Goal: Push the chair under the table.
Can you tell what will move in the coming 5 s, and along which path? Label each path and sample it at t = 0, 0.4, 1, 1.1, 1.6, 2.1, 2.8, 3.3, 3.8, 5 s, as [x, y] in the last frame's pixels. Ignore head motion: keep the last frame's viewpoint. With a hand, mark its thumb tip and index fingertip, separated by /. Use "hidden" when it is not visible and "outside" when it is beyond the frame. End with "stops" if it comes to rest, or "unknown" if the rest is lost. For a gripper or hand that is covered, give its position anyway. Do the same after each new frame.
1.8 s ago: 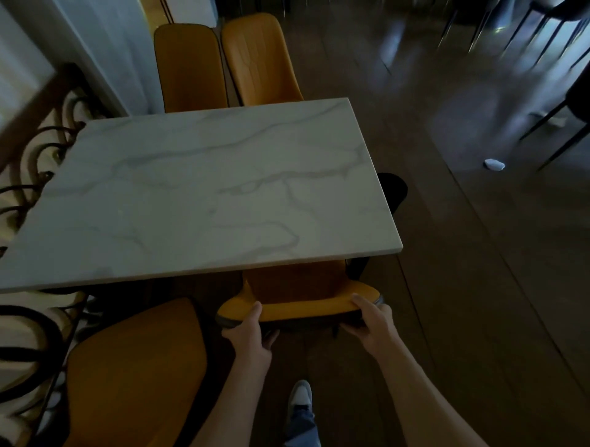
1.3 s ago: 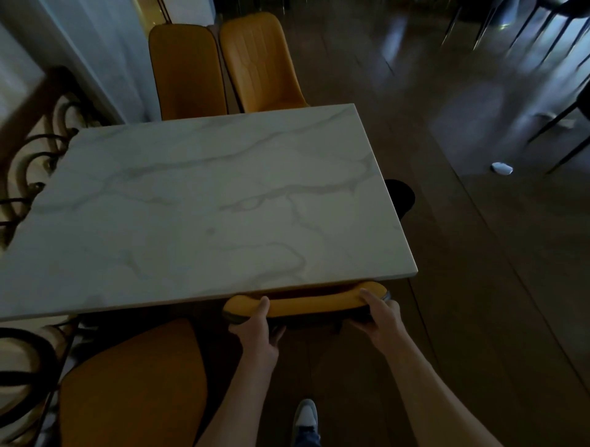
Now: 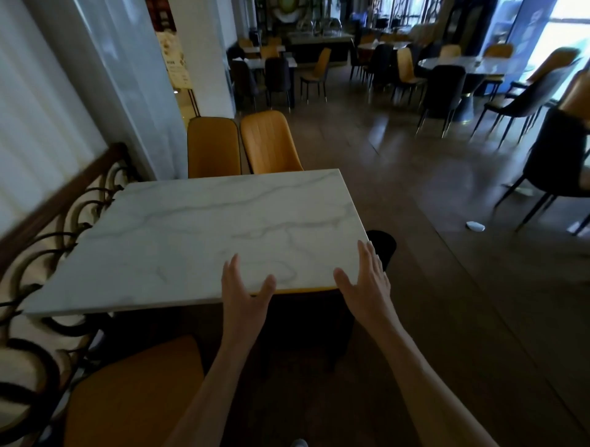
orange chair with black back: [134, 398] [134, 398] [134, 398] [134, 398] [134, 398] [134, 398] [134, 398] outside [122, 441] [130, 335]
left hand: [275, 271]/[239, 254] [256, 304]/[208, 259] outside outside unknown
right hand: [336, 266]/[362, 237] [321, 282]/[353, 239] outside outside outside outside outside/[119, 427] outside outside [151, 330]/[171, 331]

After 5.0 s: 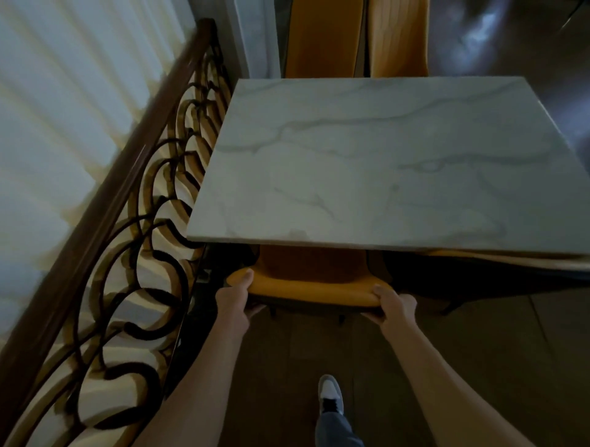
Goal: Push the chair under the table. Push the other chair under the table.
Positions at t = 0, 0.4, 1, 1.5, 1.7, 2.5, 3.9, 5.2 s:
orange chair with black back: [312, 278] [317, 255] [316, 256] [315, 274] [315, 274] [315, 274] hidden hidden
left hand: [254, 271]/[238, 281] [265, 240]/[248, 253] [256, 235]/[235, 246] [289, 158]/[249, 125] [301, 116]/[244, 42] [399, 73]/outside outside outside
right hand: [372, 289]/[387, 290] [375, 250]/[386, 252] [375, 242]/[388, 247] [377, 164]/[419, 130] [398, 123]/[462, 62] [539, 36]/outside outside outside

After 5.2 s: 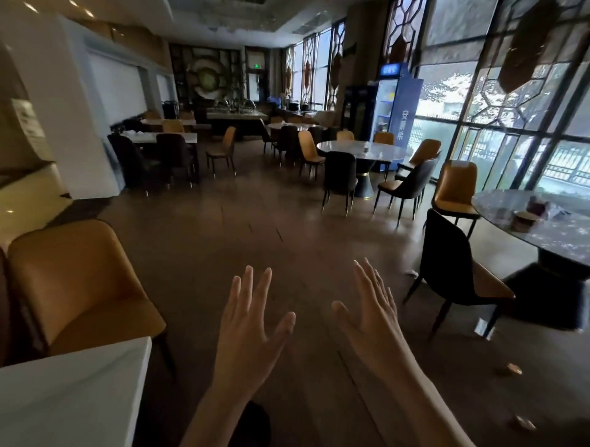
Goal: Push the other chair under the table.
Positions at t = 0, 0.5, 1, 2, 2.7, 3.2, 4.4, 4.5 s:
left hand: [295, 314]/[266, 267] [271, 220]/[251, 200] [250, 180]/[234, 167] [204, 148]/[191, 141] [135, 144]/[114, 141] [76, 149]/[57, 145] [65, 195]/[74, 199] [72, 199]/[83, 205]
right hand: [334, 301]/[357, 258] [297, 216]/[308, 192] [266, 181]/[273, 164] [215, 149]/[218, 138] [141, 148]/[140, 137] [79, 149]/[71, 142] [38, 192]/[18, 206] [44, 197]/[25, 214]

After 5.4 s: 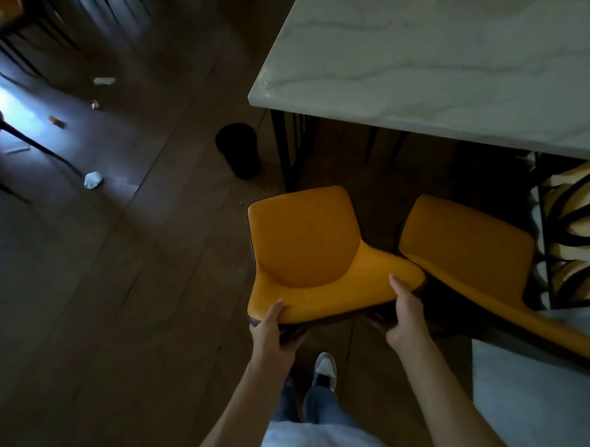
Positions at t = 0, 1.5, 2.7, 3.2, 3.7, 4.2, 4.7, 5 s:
orange chair with black back: [318, 263] [302, 177] [337, 133] [337, 130] [334, 143] stops
left hand: [290, 299]/[268, 307] [257, 172]/[245, 179] [302, 97]/[287, 108] [300, 84]/[286, 101] [295, 48]/[263, 25] [314, 53]/outside [578, 140]/[519, 54] outside
right hand: [389, 273]/[398, 284] [335, 192]/[342, 198] [372, 108]/[382, 120] [376, 102]/[390, 121] [362, 68]/[404, 57] [363, 64]/[428, 3] outside outside

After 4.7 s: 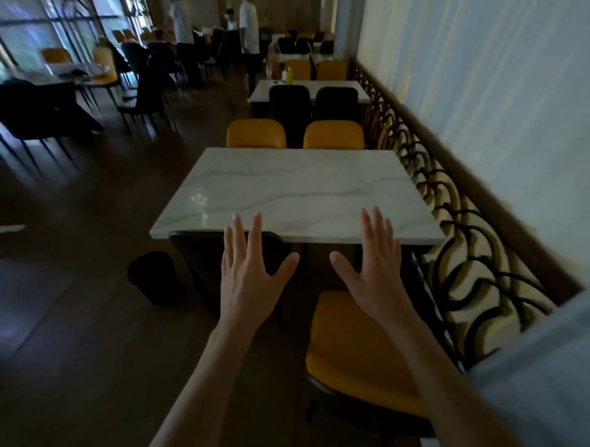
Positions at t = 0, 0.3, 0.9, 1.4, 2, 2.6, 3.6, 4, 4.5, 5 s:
orange chair with black back: [364, 359] [364, 359] [364, 359] [364, 361] [364, 363] [362, 362] [349, 298] [348, 288] [345, 282] [344, 282]
left hand: [297, 253]/[253, 210] [393, 283]/[342, 237] [372, 382]/[315, 360] [358, 370]/[325, 377] [356, 387]/[324, 377] [374, 387]/[341, 379] [347, 272]/[325, 278] [346, 247]/[324, 257] [340, 232]/[320, 242] [340, 231]/[322, 242]
right hand: [331, 251]/[366, 207] [435, 287]/[460, 245] [456, 392]/[501, 391] [445, 404]/[445, 415] [443, 412]/[451, 408] [461, 397]/[463, 391] [412, 274]/[411, 280] [402, 249]/[403, 255] [394, 234]/[397, 242] [395, 235]/[397, 242]

